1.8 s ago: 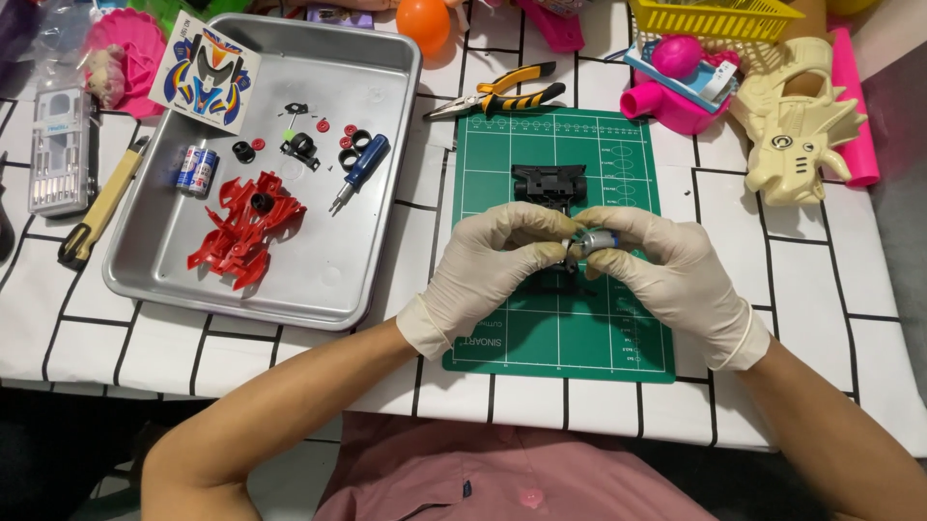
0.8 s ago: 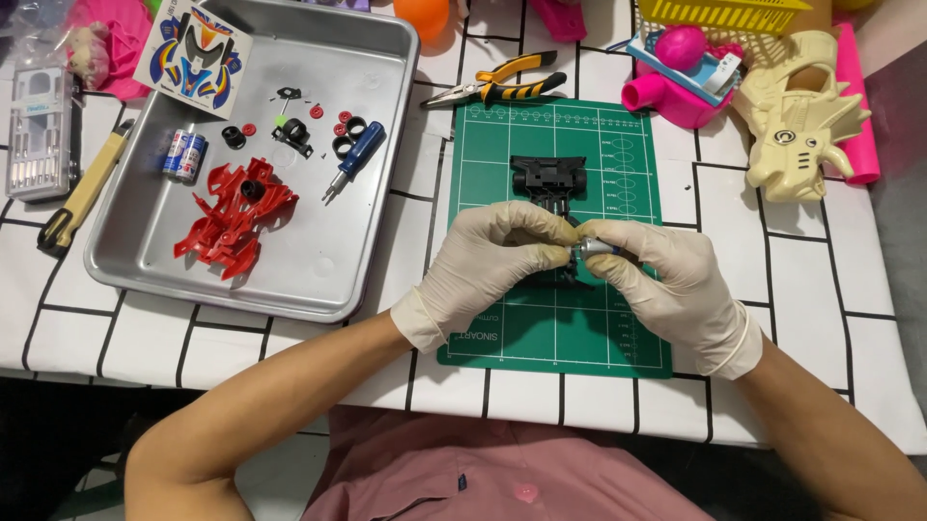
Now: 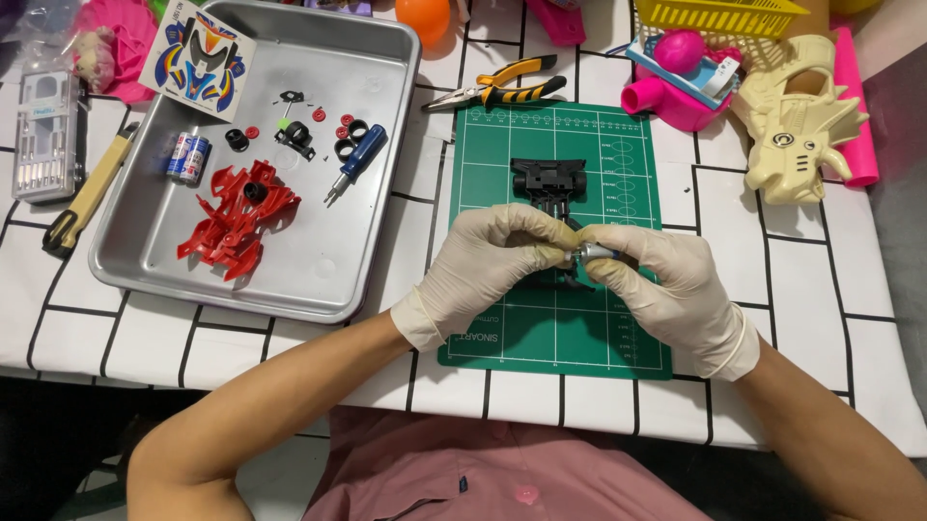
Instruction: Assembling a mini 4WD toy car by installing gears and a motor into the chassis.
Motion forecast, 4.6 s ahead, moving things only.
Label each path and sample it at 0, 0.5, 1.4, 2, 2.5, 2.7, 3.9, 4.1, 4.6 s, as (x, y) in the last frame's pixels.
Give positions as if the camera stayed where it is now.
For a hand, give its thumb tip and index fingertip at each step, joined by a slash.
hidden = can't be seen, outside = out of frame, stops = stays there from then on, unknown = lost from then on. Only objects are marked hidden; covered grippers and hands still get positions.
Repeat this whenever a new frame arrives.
small silver motor with blue end cap: (595, 252) (591, 260) (581, 271) (584, 265) (589, 261) (590, 260) (581, 276) (583, 276) (591, 274)
left hand: (577, 252)/(579, 233) (572, 259)/(576, 240) (575, 267)/(574, 247) (574, 260)/(573, 244) (575, 264)/(575, 250) (572, 263)/(575, 248) (577, 273)/(576, 254) stops
right hand: (590, 262)/(582, 236) (583, 267)/(579, 246) (580, 263)/(582, 252) (578, 270)/(580, 254) (589, 265)/(571, 259) (585, 264)/(565, 259) (578, 271)/(581, 261) (577, 275)/(582, 264) (579, 278)/(575, 262)

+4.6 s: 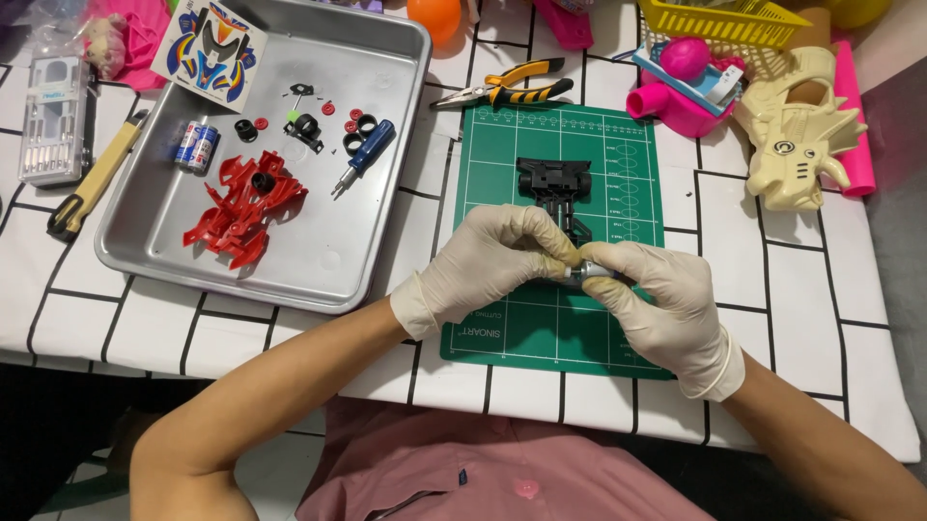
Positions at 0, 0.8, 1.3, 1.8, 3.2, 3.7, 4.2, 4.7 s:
small silver motor with blue end cap: (594, 271) (593, 263) (601, 251) (607, 258) (601, 292) (590, 314) (584, 324) (583, 322)
tiny white pinion gear: (568, 272) hidden hidden (579, 255) (574, 293) (566, 313) stops
left hand: (579, 273)/(579, 255) (566, 257)/(574, 254) (574, 247)/(576, 240) (594, 258)/(598, 237) (583, 308)/(584, 277) (574, 329)/(572, 298) (571, 338)/(570, 306) (576, 338)/(572, 305)
right hand: (582, 274)/(578, 259) (586, 270)/(572, 260) (585, 261)/(581, 245) (593, 261)/(602, 244) (583, 296)/(586, 275) (578, 314)/(577, 299) stops

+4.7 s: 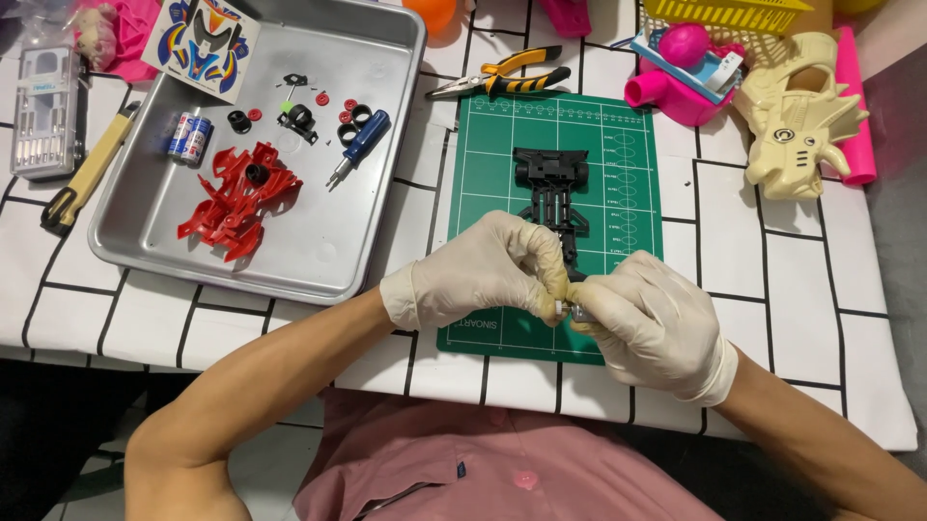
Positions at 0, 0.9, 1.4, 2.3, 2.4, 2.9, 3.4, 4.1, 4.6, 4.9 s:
small silver motor with blue end cap: (579, 311) (574, 312) (570, 302) (592, 281) (590, 283) (587, 277) (585, 277) (591, 256) (595, 267) (595, 304)
tiny white pinion gear: (559, 307) (557, 308) (558, 296) (571, 287) hidden hidden hidden hidden hidden (582, 319)
left hand: (572, 328)/(569, 295) (569, 325)/(565, 295) (573, 314)/(567, 284) (576, 299)/(579, 272) (574, 298)/(577, 274) (576, 286)/(566, 267) (578, 287)/(570, 265) (583, 256)/(587, 240) (583, 271)/(604, 228) (592, 336)/(630, 279)
right hand: (572, 304)/(571, 294) (571, 300)/(568, 290) (568, 291)/(565, 279) (589, 290)/(575, 274) (584, 287)/(570, 272) (576, 285)/(564, 267) (572, 282)/(565, 268) (598, 253)/(570, 257) (595, 274)/(566, 264) (600, 317)/(580, 311)

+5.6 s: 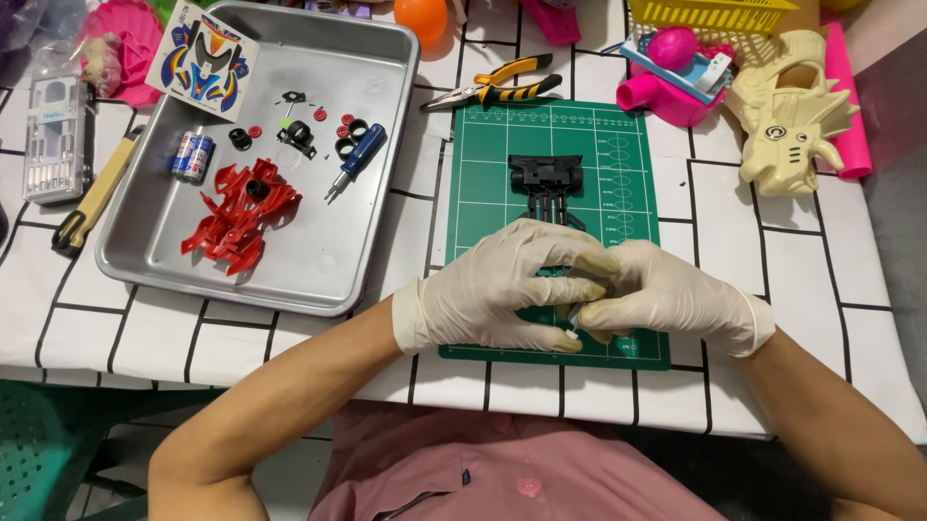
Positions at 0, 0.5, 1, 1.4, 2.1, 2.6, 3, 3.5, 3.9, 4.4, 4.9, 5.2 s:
small silver motor with blue end cap: (578, 313) (580, 313) (599, 251) (595, 258) (593, 264) (590, 275) (587, 288) (587, 294) (588, 296) (598, 285) (590, 277) (593, 274)
left hand: (596, 354)/(613, 298) (602, 348)/(609, 299) (579, 275)/(580, 252) (579, 272)/(576, 241) (583, 274)/(578, 204) (576, 281)/(582, 241) (576, 290)/(584, 251) (577, 294)/(586, 256) (575, 294)/(585, 257) (582, 294)/(596, 241) (573, 284)/(591, 242) (578, 280)/(596, 241)
right hand: (578, 330)/(574, 322) (586, 318)/(580, 324) (595, 267)/(575, 246) (592, 279)/(575, 254) (584, 287)/(569, 257) (570, 288)/(577, 269) (564, 290)/(577, 281) (567, 291)/(577, 284) (567, 288)/(576, 283) (584, 303)/(577, 288) (575, 293)/(565, 271) (578, 286)/(571, 264)

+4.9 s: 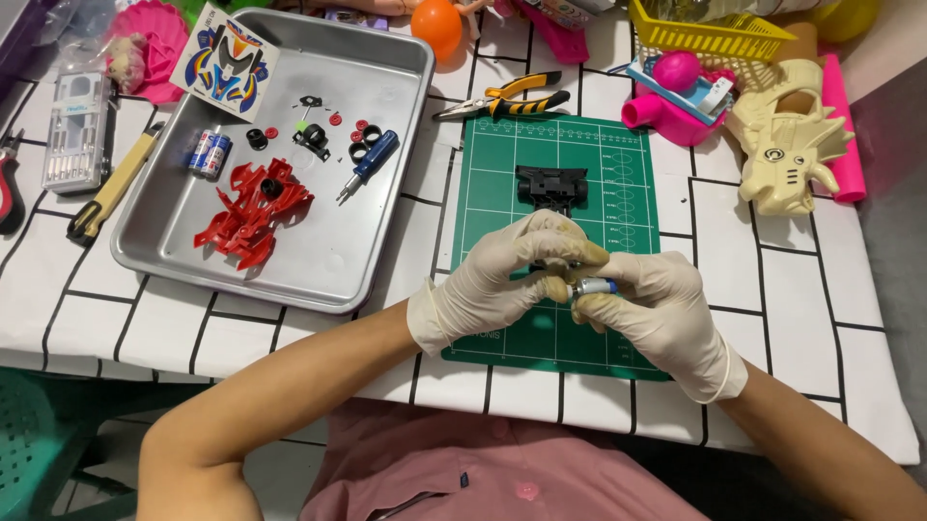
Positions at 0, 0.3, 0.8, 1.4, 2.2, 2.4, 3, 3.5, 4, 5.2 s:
small silver motor with blue end cap: (594, 287) (597, 284) (593, 287) (613, 250) (599, 236) (596, 232) (609, 214) (579, 230) hidden hidden
left hand: (579, 292)/(597, 251) (584, 288)/(603, 251) (579, 295)/(597, 253) (593, 258)/(598, 229) (597, 262)/(599, 247) (588, 253)/(591, 245) (596, 245)/(608, 239) (569, 216)/(572, 176) (558, 248)/(562, 230) (542, 245)/(543, 236)
right hand: (579, 302)/(570, 279) (582, 295)/(576, 273) (578, 303)/(573, 276) (593, 265)/(589, 237) (591, 244)/(606, 203) (585, 250)/(611, 209) (606, 229)/(617, 197) (579, 244)/(586, 210) (562, 251)/(561, 240) (556, 255)/(552, 253)

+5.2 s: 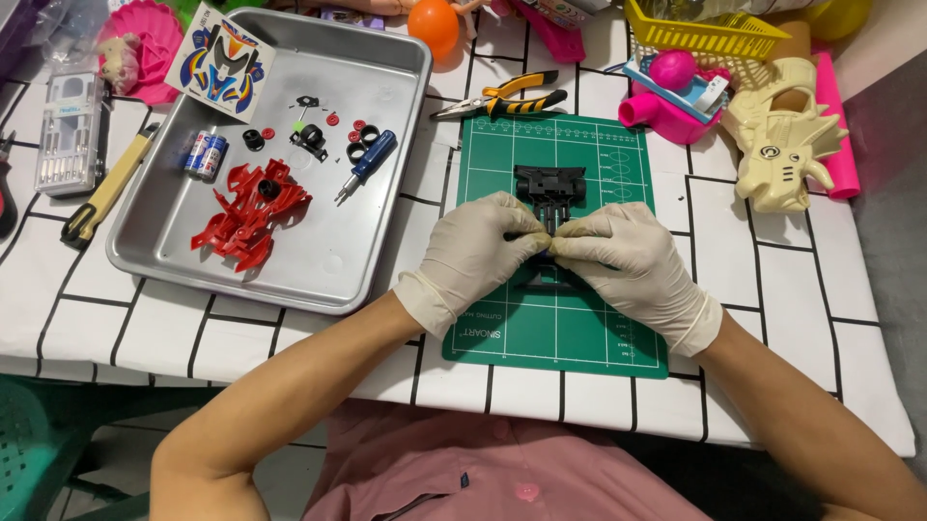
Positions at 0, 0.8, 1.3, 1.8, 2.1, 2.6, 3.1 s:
left hand: (543, 242)/(543, 234) (539, 241)/(543, 229) (532, 222)/(535, 208) (550, 226)/(552, 206) (553, 248)/(551, 231) (550, 246)/(549, 235) (551, 248)/(549, 217)

